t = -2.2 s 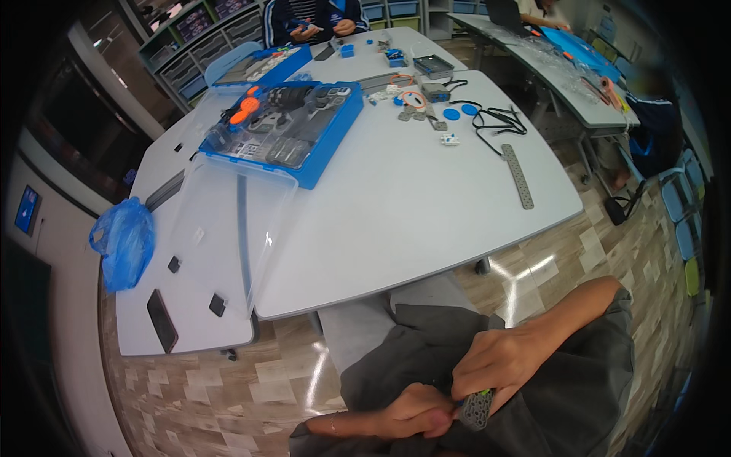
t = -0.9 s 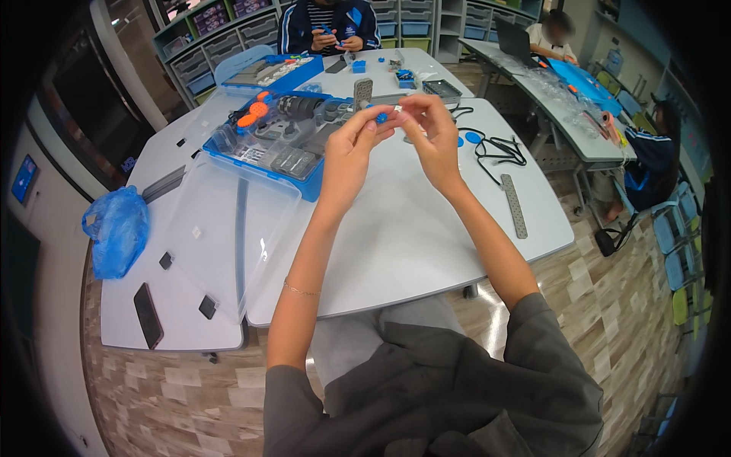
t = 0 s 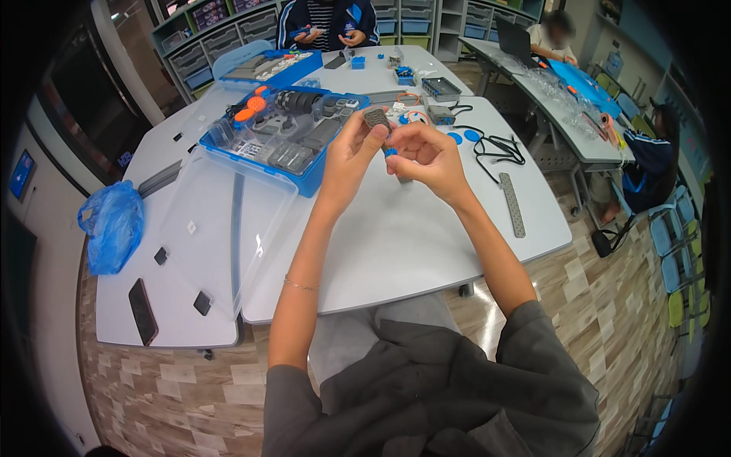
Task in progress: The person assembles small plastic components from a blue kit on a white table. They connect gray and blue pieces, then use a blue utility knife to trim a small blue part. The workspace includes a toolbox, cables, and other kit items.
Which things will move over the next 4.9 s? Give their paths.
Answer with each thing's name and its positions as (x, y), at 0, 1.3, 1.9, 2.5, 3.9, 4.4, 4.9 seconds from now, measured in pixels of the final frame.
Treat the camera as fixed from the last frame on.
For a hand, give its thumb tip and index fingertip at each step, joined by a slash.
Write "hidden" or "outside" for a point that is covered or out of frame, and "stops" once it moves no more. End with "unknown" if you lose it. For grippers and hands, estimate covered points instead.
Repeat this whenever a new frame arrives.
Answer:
gray perforated beam assembly with green axle and blue collars: (384, 135) outside (405, 445) (375, 386) (394, 205) (391, 207) (405, 205)
left hand: (382, 124)/(382, 113) outside outside (399, 415)/(377, 406) (370, 150)/(374, 155) (375, 146)/(379, 152) (380, 154)/(377, 157)
right hand: (393, 160)/(393, 146) (442, 453)/(453, 443) (438, 456)/(454, 449) (405, 380)/(432, 369) (377, 145)/(382, 159) stops

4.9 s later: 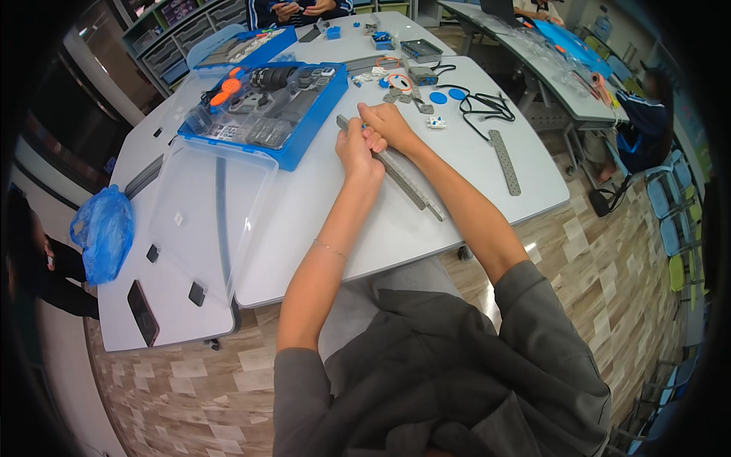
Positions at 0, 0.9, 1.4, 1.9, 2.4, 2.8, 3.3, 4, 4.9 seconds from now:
gray perforated beam assembly with green axle and blue collars: (392, 169) (370, 172) (381, 174) (382, 173) (369, 177) (360, 178) (363, 175) (399, 165) (397, 167)
left hand: (361, 119)/(359, 123) (344, 109)/(363, 123) (341, 109)/(363, 131) (340, 109)/(363, 129) (353, 114)/(359, 132) (352, 115)/(355, 131) (357, 114)/(360, 129) (343, 138)/(312, 127) (154, 290)/(117, 298)
right hand: (359, 105)/(363, 127) (369, 92)/(366, 122) (394, 86)/(368, 106) (429, 75)/(369, 93) (366, 109)/(374, 130) (363, 115)/(372, 134) (367, 109)/(378, 130) (376, 107)/(390, 120) (368, 112)/(379, 128)

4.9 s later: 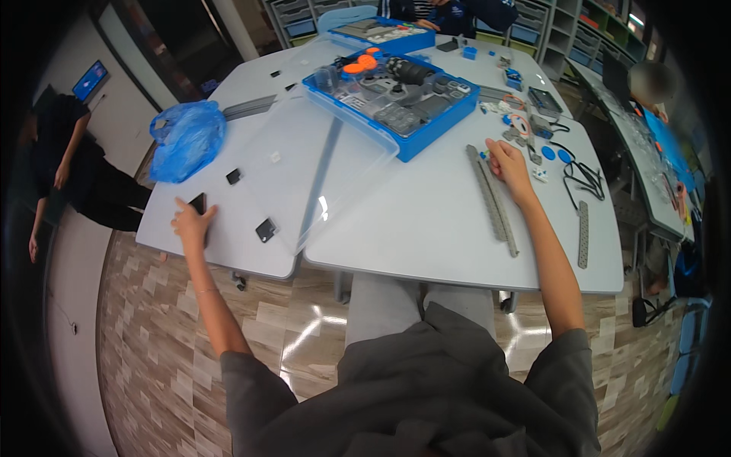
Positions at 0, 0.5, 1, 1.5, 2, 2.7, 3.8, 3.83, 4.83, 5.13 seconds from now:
gray perforated beam assembly with green axle and blue collars: (493, 200) (501, 196) (489, 200) (481, 197) (474, 196) (428, 313) (427, 437) (426, 437) (476, 119) (486, 133)
left hand: (216, 210)/(175, 201) (500, 131)/(473, 115) (478, 131)/(476, 145) (475, 134)/(472, 146) (474, 141)/(470, 145) (464, 246)/(472, 261) outside/(417, 446) outside/(418, 445) (484, 164)/(501, 147) (478, 149)/(473, 120)
right hand: (488, 140)/(491, 158) (507, 131)/(508, 150) (491, 141)/(492, 144) (485, 152)/(485, 142) (481, 155)/(477, 150) (483, 278)/(479, 274) (455, 455)/(475, 444) (451, 450)/(470, 438) (500, 133)/(501, 148) (501, 130)/(493, 141)

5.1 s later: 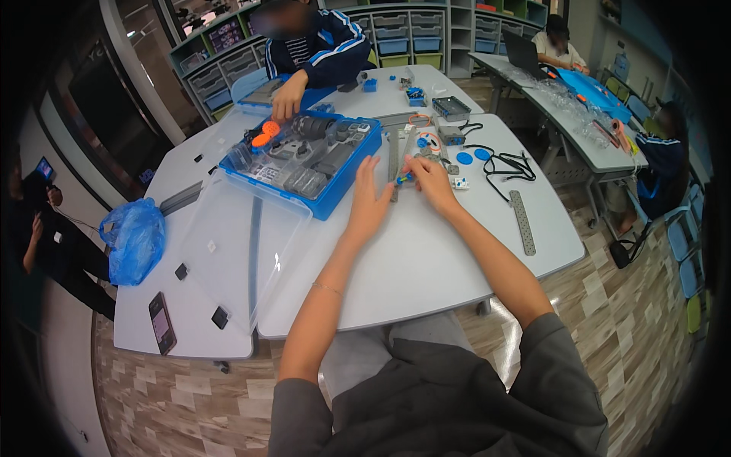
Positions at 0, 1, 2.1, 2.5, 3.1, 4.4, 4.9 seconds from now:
gray perforated beam assembly with green axle and blue collars: (396, 163) (398, 171) (396, 150) (384, 139) (376, 134) (379, 211) (383, 203)
left hand: (391, 183)/(378, 156) (369, 164)/(371, 156) (396, 177)/(398, 165) (387, 172)/(387, 156) (382, 177)/(389, 159) (377, 152)/(392, 140) (402, 169)/(409, 176)
right hand: (409, 156)/(407, 168) (418, 151)/(400, 152) (399, 172)/(401, 164) (395, 166)/(407, 178) (402, 159)/(403, 181) (395, 184)/(398, 168) (402, 187)/(410, 170)

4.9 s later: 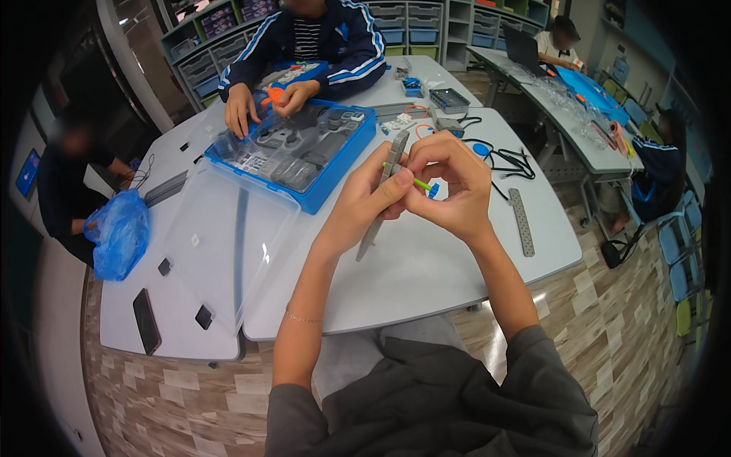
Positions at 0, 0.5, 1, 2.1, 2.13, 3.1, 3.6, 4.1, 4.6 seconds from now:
gray perforated beam assembly with green axle and blue collars: (380, 200) (407, 157) (407, 158) (392, 159) (387, 157) (337, 239) (342, 220) (316, 211) (316, 218)
left hand: (403, 163)/(410, 171) (416, 159)/(418, 177) (416, 158)/(421, 178) (404, 157)/(396, 175) (400, 155)/(393, 174) (369, 173)/(368, 188) (385, 183)/(377, 203) (386, 185)/(370, 196) (386, 189)/(370, 202)
right hand: (402, 182)/(411, 165) (406, 181)/(422, 168) (408, 187)/(422, 174) (402, 178)/(410, 170) (399, 177)/(407, 169) (385, 178)/(378, 190) (383, 191)/(383, 196) (379, 188)/(380, 195) (374, 197)/(383, 207)

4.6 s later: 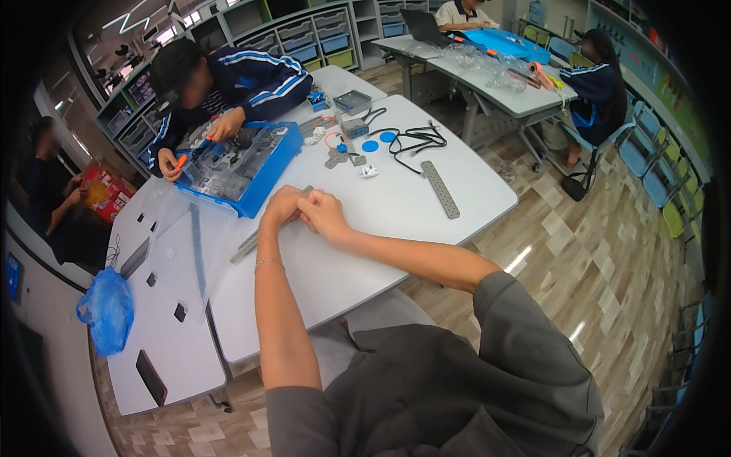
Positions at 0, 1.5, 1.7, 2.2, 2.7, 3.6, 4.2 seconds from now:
gray perforated beam assembly with green axle and blue collars: (257, 235) (295, 245) (296, 246) (294, 246) (289, 249) (256, 261) (256, 261)
small gray plastic connector plate: hidden (358, 161) (358, 161) (359, 163) (360, 164) (303, 193) (295, 191)
left hand: (313, 195)/(303, 210) (298, 194)/(296, 203) (299, 194)/(296, 204) (298, 194)/(297, 204) (288, 199)/(276, 201) (299, 194)/(300, 187) (292, 188)/(294, 185)
right hand: (299, 204)/(309, 210) (315, 198)/(306, 190) (313, 198)/(305, 191) (322, 191)/(320, 186) (360, 166)/(369, 158) (309, 180)/(304, 188) (305, 194)/(302, 185)

